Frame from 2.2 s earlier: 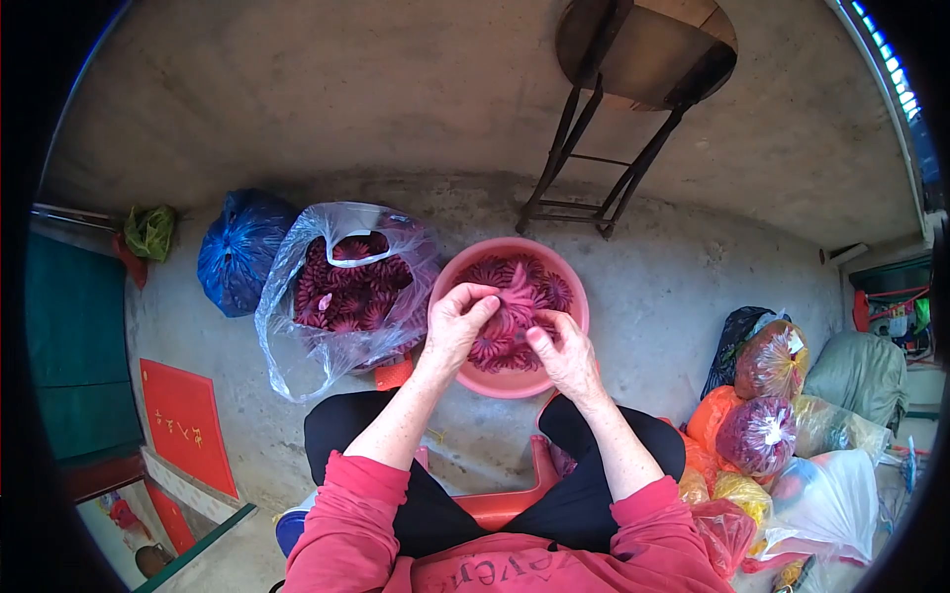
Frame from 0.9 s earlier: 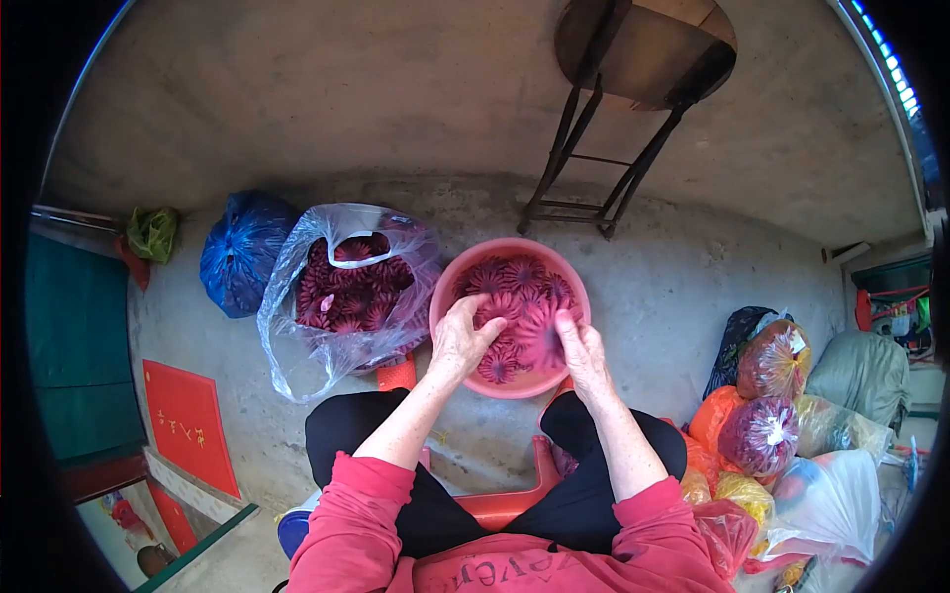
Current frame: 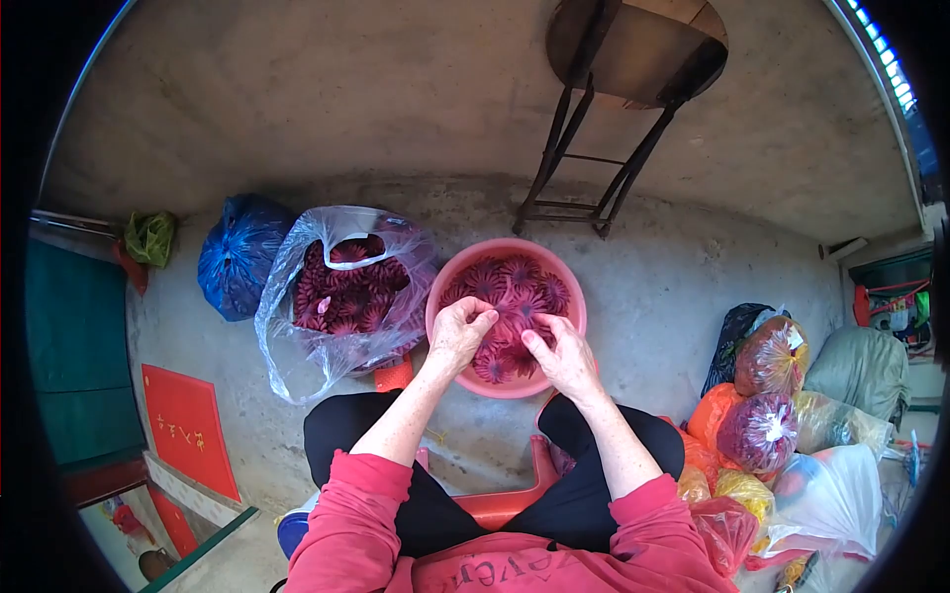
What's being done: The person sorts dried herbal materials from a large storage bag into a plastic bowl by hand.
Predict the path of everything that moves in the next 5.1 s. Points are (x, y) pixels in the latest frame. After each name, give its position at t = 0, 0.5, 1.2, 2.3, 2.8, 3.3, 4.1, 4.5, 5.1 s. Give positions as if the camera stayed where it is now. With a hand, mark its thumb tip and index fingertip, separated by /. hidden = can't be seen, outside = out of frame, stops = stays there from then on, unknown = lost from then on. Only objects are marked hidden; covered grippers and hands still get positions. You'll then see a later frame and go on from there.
stack of magenta flower petals: hidden hidden hidden hidden (471, 293) (576, 311) (544, 317) (528, 309) (538, 318)
left hand: (491, 321)/(492, 320) (589, 325)/(585, 313) (636, 295)/(632, 279) (625, 317)/(624, 296) (592, 293)/(591, 273) (569, 291)/(561, 281) (534, 309)/(543, 306) (527, 315)/(526, 302) (535, 325)/(531, 309)
right hand: (532, 332)/(541, 340) (593, 331)/(597, 333) (478, 325)/(466, 315) (470, 297)/(464, 285) (483, 289)/(475, 285) (586, 314)/(572, 305) (548, 334)/(561, 324) (540, 326)/(541, 326) (545, 326)/(545, 325)

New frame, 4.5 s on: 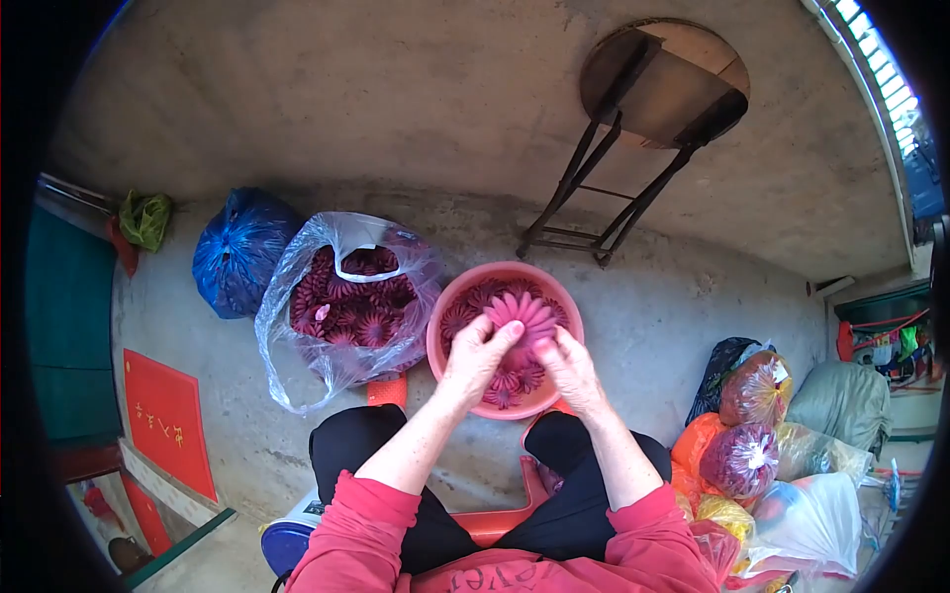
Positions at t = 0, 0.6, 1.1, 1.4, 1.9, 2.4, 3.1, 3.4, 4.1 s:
stack of magenta flower petals: (521, 325) (530, 334) (528, 344) (518, 352) (517, 329) (529, 340) (533, 338) (531, 338) (518, 375)
left hand: (519, 330)/(519, 317) (527, 341)/(524, 324) (533, 364)/(530, 330) (521, 376)/(525, 343) (513, 341)/(507, 312) (522, 348)/(518, 330) (483, 329)/(476, 319) (515, 345)/(513, 333) (475, 330)/(471, 321)
right hand: (531, 342)/(532, 343) (536, 343)/(536, 341) (537, 336)/(547, 327) (534, 344)/(543, 333) (533, 343)/(524, 340) (529, 343)/(530, 356) (540, 345)/(539, 349) (529, 345)/(529, 355) (522, 361)/(529, 383)

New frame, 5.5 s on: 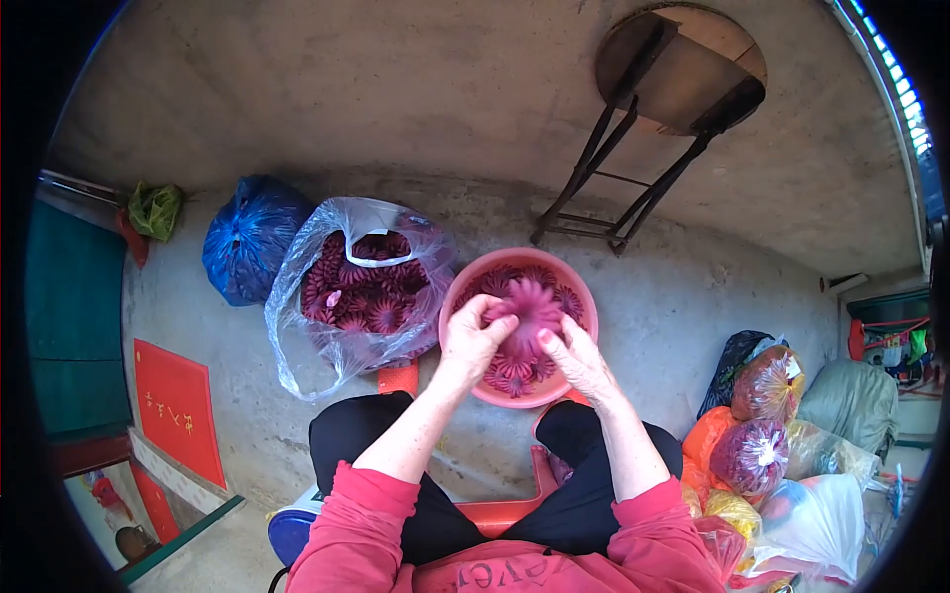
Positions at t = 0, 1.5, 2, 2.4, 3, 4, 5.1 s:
stack of magenta flower petals: (525, 317) (544, 329) (514, 306) (544, 328) (544, 330) (557, 344) (526, 317)
left hand: (511, 322)/(507, 309) (526, 333)/(529, 326) (491, 307)/(494, 299) (532, 332)/(534, 313) (526, 329)/(528, 316) (495, 310)/(499, 305) (507, 324)/(511, 321)
right hand: (542, 330)/(548, 327) (546, 327)/(544, 344) (552, 325)/(557, 340) (545, 330)/(542, 329) (536, 336)/(536, 335) (553, 331)/(549, 336) (568, 317)/(572, 349)

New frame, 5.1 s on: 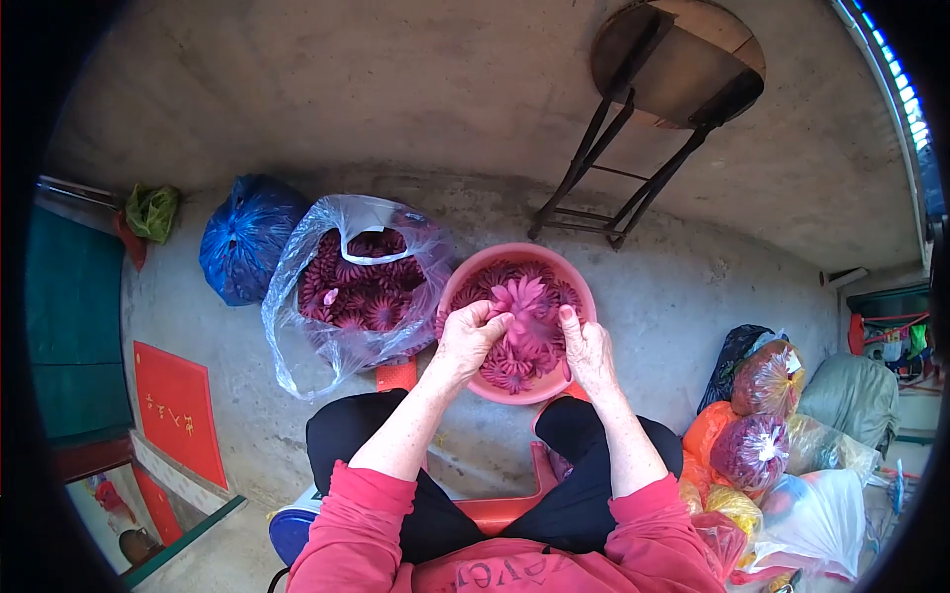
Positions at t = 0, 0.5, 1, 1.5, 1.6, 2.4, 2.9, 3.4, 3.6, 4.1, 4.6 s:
stack of magenta flower petals: (525, 313) (523, 315) (541, 326) (549, 326) (551, 322) (575, 343) (526, 332) (535, 322) (525, 315) (526, 308) hidden
left hand: (506, 320)/(510, 317) (502, 326)/(502, 321) (522, 328)/(523, 322) (475, 294)/(475, 283) (472, 293)/(472, 283) (499, 317)/(499, 307) (511, 325)/(512, 316) (498, 311)/(501, 308) (488, 305)/(494, 302) (513, 315)/(513, 314) (585, 312)/(578, 284)
right hand: (567, 313)/(571, 345) (563, 313)/(572, 322) (543, 323)/(545, 326) (559, 313)/(555, 318) (559, 312)/(558, 313) (577, 314)/(580, 329) (537, 327)/(540, 326) (556, 318)/(566, 343) (563, 317)/(580, 344) (562, 324)/(565, 318) (600, 343)/(607, 336)

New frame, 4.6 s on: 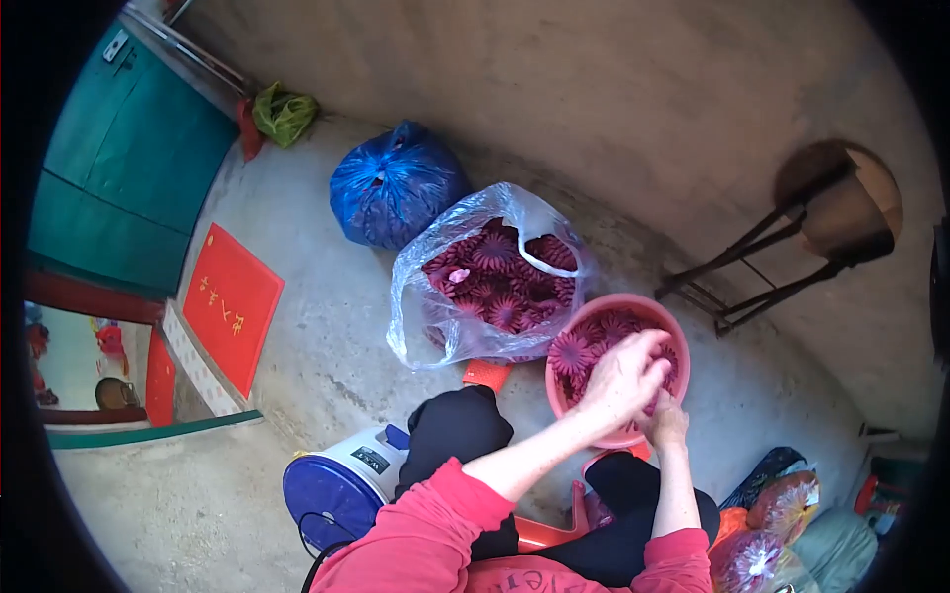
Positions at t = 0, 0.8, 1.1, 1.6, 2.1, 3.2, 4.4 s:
stack of dark-centered magenta flower petals: hidden hidden (564, 307) (637, 344) (704, 353) (723, 381) (614, 361)
left hand: (661, 368)/(665, 340) (720, 465)/(735, 440) (706, 436)/(718, 408) (614, 352)/(611, 331) (672, 354)/(669, 338) (688, 376)/(686, 357) (594, 338)/(596, 329)
right hand: (650, 403)/(658, 400) (549, 305)/(551, 291) (577, 309)/(571, 310) (652, 345)/(644, 358) (616, 330)/(603, 326) (672, 372)/(651, 365) (618, 379)/(608, 391)

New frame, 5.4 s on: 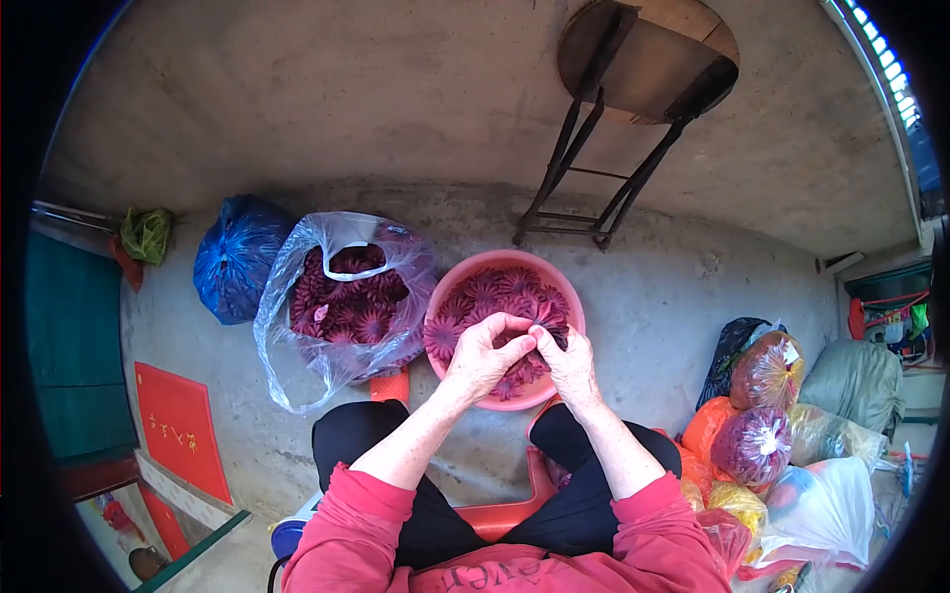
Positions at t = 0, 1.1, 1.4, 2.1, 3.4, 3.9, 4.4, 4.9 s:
stack of dark-centered magenta flower petals: (537, 332) (495, 318) (490, 301) (532, 328) (565, 323) (524, 328) (481, 316) (526, 327)
left hand: (527, 340)/(527, 328) (474, 306)/(477, 298) (472, 306)/(481, 296) (513, 330)/(514, 317) (456, 301)/(459, 292) (517, 331)/(520, 315) (476, 306)/(477, 289) (504, 323)/(504, 313)
right hand: (534, 335)/(535, 335) (522, 369)/(521, 347) (537, 345)/(546, 312) (537, 337)/(538, 325) (579, 316)/(571, 315) (534, 345)/(535, 338) (536, 342)/(539, 352) (539, 336)/(538, 326)

